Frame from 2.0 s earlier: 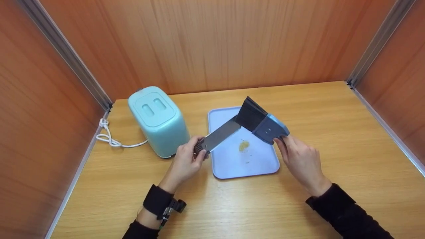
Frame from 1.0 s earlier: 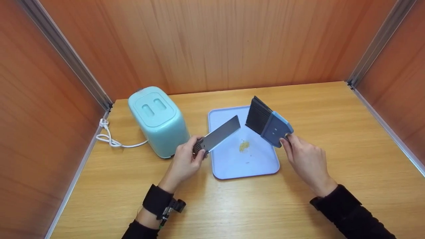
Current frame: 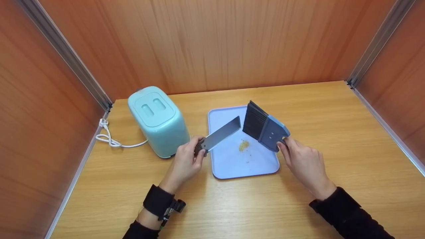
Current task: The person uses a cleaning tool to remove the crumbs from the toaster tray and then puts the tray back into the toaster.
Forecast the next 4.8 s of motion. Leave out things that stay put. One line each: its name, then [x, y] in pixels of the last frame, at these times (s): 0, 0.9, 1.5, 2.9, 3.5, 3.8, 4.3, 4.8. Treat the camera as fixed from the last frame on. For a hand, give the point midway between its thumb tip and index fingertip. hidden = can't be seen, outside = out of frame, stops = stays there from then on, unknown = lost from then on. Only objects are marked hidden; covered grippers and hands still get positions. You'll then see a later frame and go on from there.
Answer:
metal toaster crumb tray: [219, 135] [216, 136] [214, 136] [218, 130] [236, 130] [232, 131] [226, 135] [213, 150]
blue hand brush with black bristles: [268, 129] [303, 123] [311, 135] stops
left hand: [202, 145] [199, 147] [198, 148] [207, 147] [229, 151] [227, 154] [210, 151] [183, 138]
right hand: [278, 144] [310, 141] [320, 148] [270, 144] [230, 150] [227, 150] [225, 152] [214, 166]

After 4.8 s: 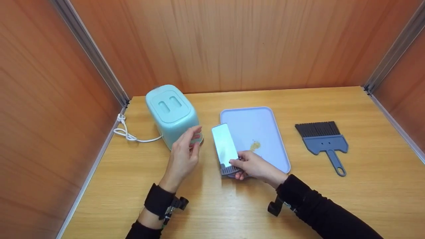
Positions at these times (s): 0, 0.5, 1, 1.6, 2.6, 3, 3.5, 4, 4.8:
metal toaster crumb tray: [226, 149] [209, 165] [201, 168] [199, 165] [196, 158] [196, 158] [196, 157] [195, 155] [193, 152]
left hand: [197, 135] [179, 118] [178, 122] [178, 123] [175, 126] stops
right hand: [226, 164] [214, 178] [206, 181] [203, 176] [199, 163] [197, 166] [198, 163] [198, 158] [198, 154]

